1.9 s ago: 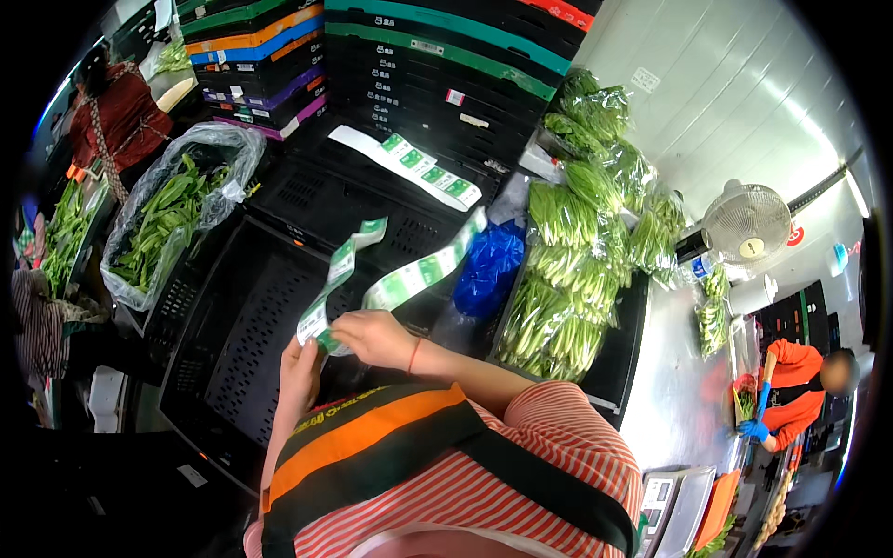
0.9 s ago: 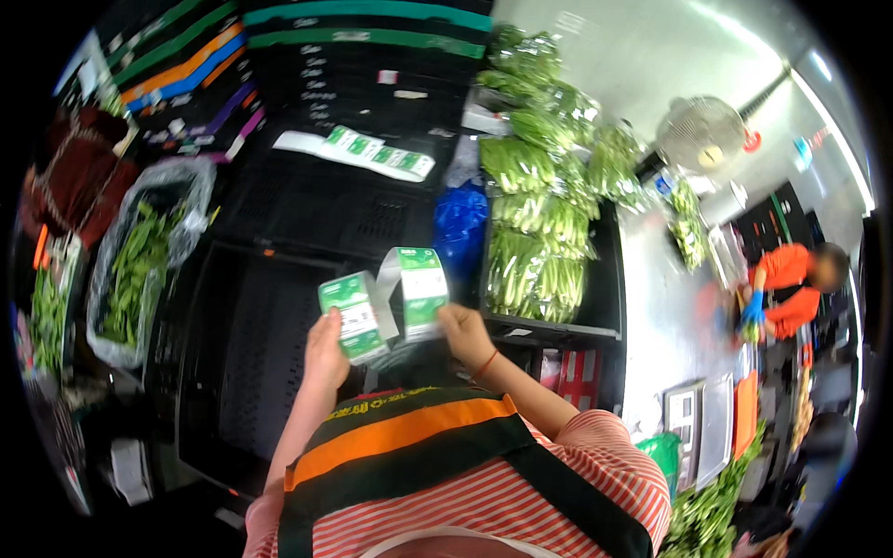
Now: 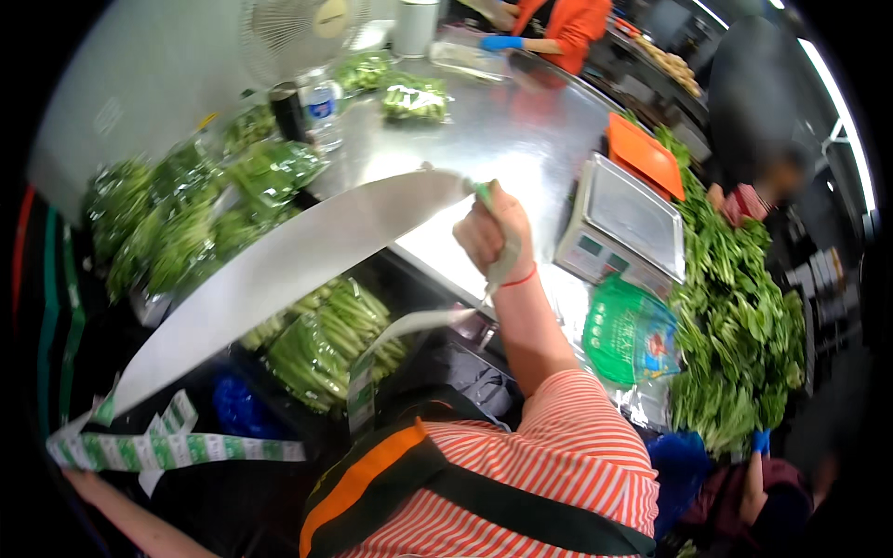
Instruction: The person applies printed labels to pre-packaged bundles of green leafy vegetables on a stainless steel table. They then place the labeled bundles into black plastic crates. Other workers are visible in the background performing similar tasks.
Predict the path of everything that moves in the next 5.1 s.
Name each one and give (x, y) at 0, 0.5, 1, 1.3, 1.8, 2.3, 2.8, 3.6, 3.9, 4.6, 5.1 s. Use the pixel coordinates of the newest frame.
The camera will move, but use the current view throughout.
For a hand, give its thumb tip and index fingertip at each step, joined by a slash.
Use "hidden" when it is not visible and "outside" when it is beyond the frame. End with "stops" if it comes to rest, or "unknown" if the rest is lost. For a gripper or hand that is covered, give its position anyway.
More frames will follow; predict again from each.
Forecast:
green and white label strip: (405, 206) (411, 328) (397, 292) (358, 354) (270, 419) (291, 450) (337, 414) (346, 392) (367, 347) (351, 356) (380, 382)
long looped label strip: (167, 451) (154, 448) (179, 459) (153, 470) stops
bag of dark leafy greens: (275, 173) (275, 173) (275, 173) (275, 173) (275, 173) (275, 173) (275, 167) (446, 222) (462, 226) stops
right hand: (501, 183)/(491, 215) (427, 294)/(436, 300) (417, 279)/(413, 277) (378, 359)/(371, 349) (376, 460)/(368, 450) (337, 461)/(337, 457) (297, 195)/(275, 177) (461, 209)/(456, 187) (403, 308)/(390, 290) (381, 354)/(369, 344) (389, 370)/(386, 365)

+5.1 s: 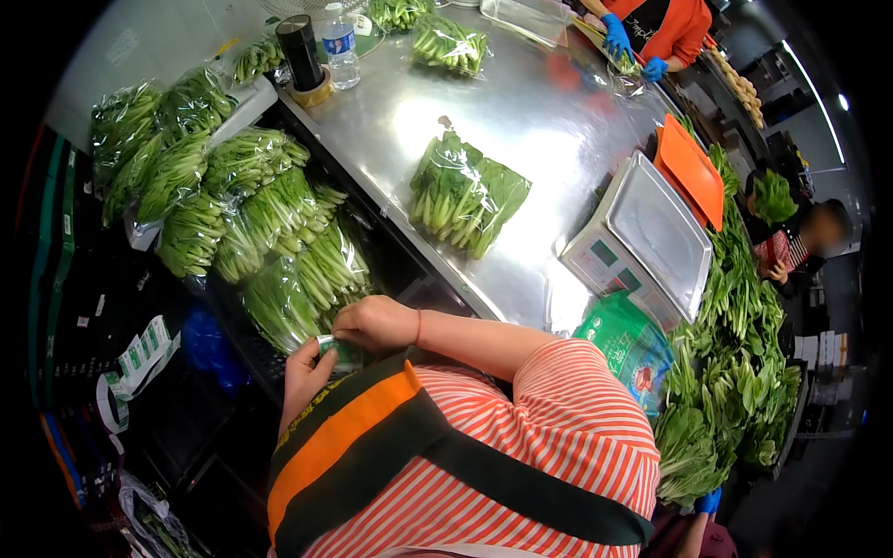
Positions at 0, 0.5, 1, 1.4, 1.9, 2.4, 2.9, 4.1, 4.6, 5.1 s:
green and white label strip: (335, 352) (345, 337) (305, 373) (294, 403) (287, 378) (294, 404) (297, 391) (270, 414) (308, 463) (309, 422)
bag of thick-stemmed greens: (451, 46) (451, 46) (451, 46) (453, 56) (383, 98) (393, 102) stops
green and white label: hidden (363, 271) (470, 189) stops
green and white label: hidden hidden hidden hidden hidden hidden (324, 114) (375, 97) stops
green and white label: hidden hidden hidden hidden hidden hidden hidden hidden (253, 348) (266, 329)
left hand: (334, 354)/(338, 346) (340, 368)/(347, 358) (311, 383)/(319, 390) (299, 407)/(312, 402) (278, 382)/(296, 375) (278, 403)/(289, 393) (252, 435)/(261, 413) (286, 419)/(292, 411) (294, 476)/(297, 462) (338, 453)/(350, 446)
right hand: (344, 341)/(343, 335) (385, 256)/(384, 264) (450, 136)/(453, 128) (473, 62)/(481, 75) (396, 116)/(395, 111) (306, 390)/(293, 385) (361, 103)/(359, 109) (302, 407)/(288, 402) (253, 328)/(255, 327) (310, 259)/(305, 223)

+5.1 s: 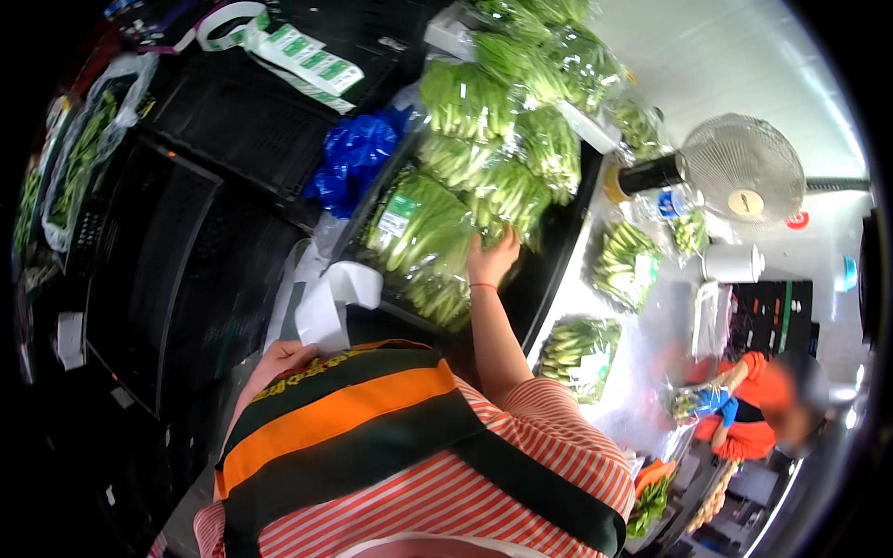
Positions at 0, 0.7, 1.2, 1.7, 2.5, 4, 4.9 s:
green and white label strip: (332, 304) (348, 278) (354, 278) (351, 278) (365, 286) (371, 281) (245, 314)
bag of leafy greens: (509, 198) (509, 198) (509, 198) (509, 198) (507, 203) (504, 267) (504, 267)
green and white label: hidden hidden hidden (431, 261) (470, 271) hidden hidden
left hand: (315, 349)/(328, 358) (339, 280)/(351, 286) (343, 277)/(355, 276) (302, 255)/(320, 255) (355, 328)/(363, 340) (354, 279)/(365, 284) (173, 312)/(181, 298)
right hand: (476, 235)/(511, 224) (401, 294)/(406, 270) (384, 298)/(385, 284) (466, 264)/(467, 261) (516, 225)/(516, 229) (388, 309)/(389, 296) (576, 226)/(575, 226)

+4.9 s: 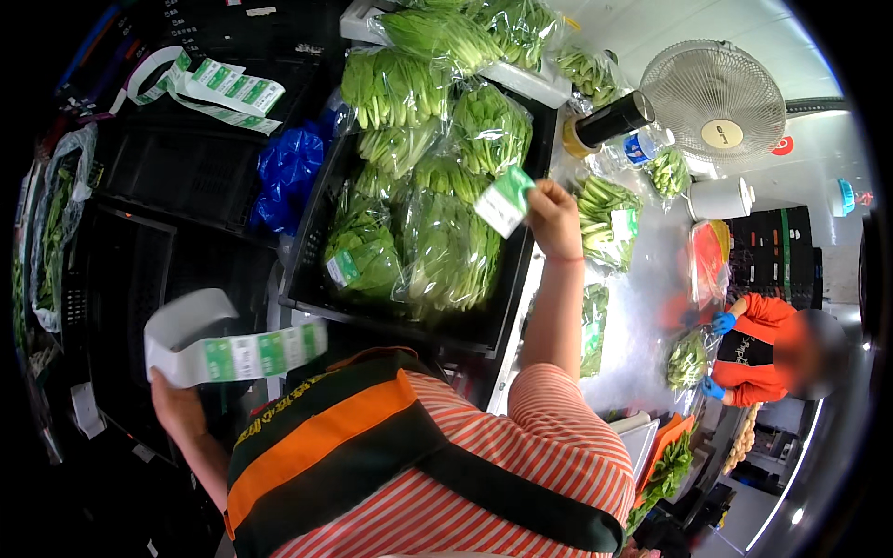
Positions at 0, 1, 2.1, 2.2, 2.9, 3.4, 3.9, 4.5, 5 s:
green and white label strip: (223, 354) (272, 343) (282, 329) (271, 322) (288, 352) (289, 340) (293, 329) (236, 344) (288, 345)
bag of leafy greens: (490, 130) (482, 131) (342, 287) (342, 287) (342, 287) (342, 287) hidden hidden hidden
bag of leafy greens: (395, 89) (395, 89) (395, 89) (395, 89) (390, 84) (363, 171) (335, 240) stops
bag of leafy greens: hidden hidden hidden hidden hidden (384, 127) (384, 127) (384, 127) (413, 100)
green and white label: (505, 201) (474, 252) (474, 252) (474, 252) (474, 252) (474, 252) (474, 252) hidden hidden
green and white label: hidden hidden hidden (304, 336) (352, 250) (352, 250) hidden hidden hidden
left hand: (158, 370)/(163, 355) (250, 328)/(275, 318) (275, 321)/(289, 322) (258, 321)/(276, 316) (300, 392)/(311, 388) (272, 337)/(288, 332) (282, 312)/(298, 316) (216, 341)/(235, 332) (296, 374)/(305, 384)
right hand: (531, 192)/(530, 191) (492, 157)/(487, 150) (308, 340)/(305, 337) (315, 321)/(316, 318) (411, 97)/(446, 99) (405, 215)/(419, 201) (321, 333)/(312, 323) (415, 135)/(452, 122) (437, 129)/(456, 117)

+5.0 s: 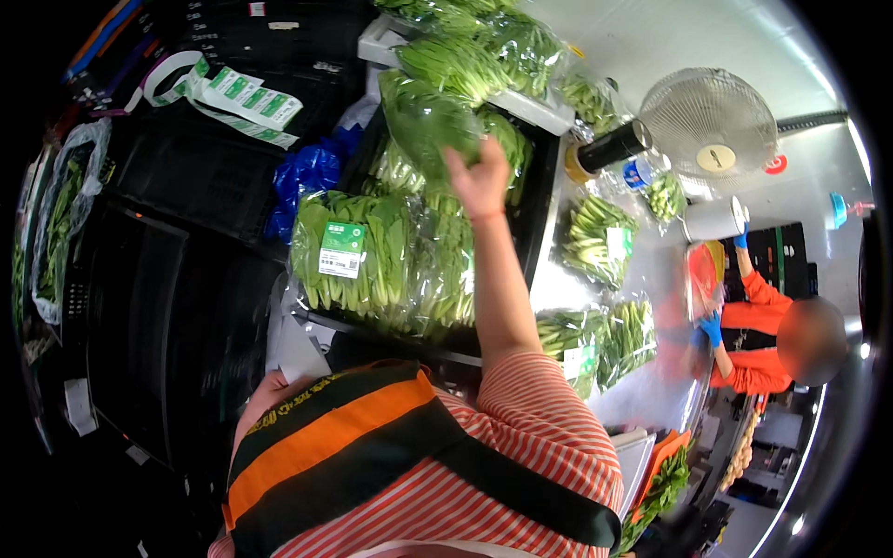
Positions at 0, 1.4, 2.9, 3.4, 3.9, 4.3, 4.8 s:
green and white label strip: (299, 354) (342, 321) (320, 322) (321, 345) (239, 306) (255, 309) (277, 313)
bag of leafy greens: (430, 126) (464, 317) stops
bag of leafy greens: (508, 151) (508, 151) (456, 260) (451, 251) stops
bag of leafy greens: (452, 67) (452, 67) (452, 67) (452, 67) (452, 67) (447, 62) (354, 230)
green and white label: hidden (387, 305) hidden (461, 326) stops
left hand: (305, 382)/(313, 393) (301, 299)/(317, 298) (306, 300)/(318, 298) (307, 312)/(320, 320) (232, 304)/(241, 298) (281, 380)/(289, 372) (259, 303)/(276, 299)
right hand: (449, 153)/(467, 143) (427, 300)/(426, 300) (449, 299)/(456, 274) (343, 349)/(337, 344) (486, 192)/(506, 160) (471, 93)/(473, 73) (355, 268)/(352, 246)

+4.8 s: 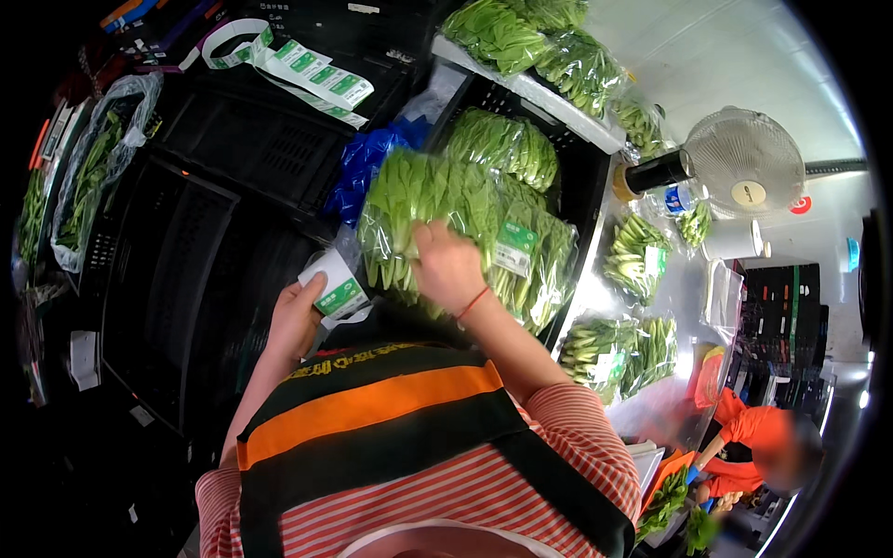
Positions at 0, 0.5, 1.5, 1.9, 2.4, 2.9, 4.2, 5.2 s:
green and white label strip: (333, 287) (341, 305) (333, 295) (342, 290) (299, 315) (336, 198) hidden hidden
bag of leafy greens: (426, 216) (432, 196) (432, 196) (432, 196) (432, 196) (432, 196) (432, 196) (423, 177)
green and white label: hidden hidden (443, 188) (443, 188) (443, 188) (443, 188) (443, 188) (367, 209)
green and white label: hidden hidden hidden (343, 269) (477, 128) stops
left hand: (318, 275)/(334, 274) (320, 282)/(336, 285) (292, 272)/(315, 275) (289, 260)/(312, 260) (236, 266)/(267, 267) (300, 189)/(322, 189) (233, 307)/(243, 295) (355, 213)/(374, 197)
right hand: (426, 252)/(427, 231) (373, 312)/(365, 301) (345, 290)/(340, 277) (375, 238)/(369, 227) (485, 119)/(489, 109) (361, 225)/(350, 212) (535, 160)/(559, 162) (491, 223)/(491, 181)

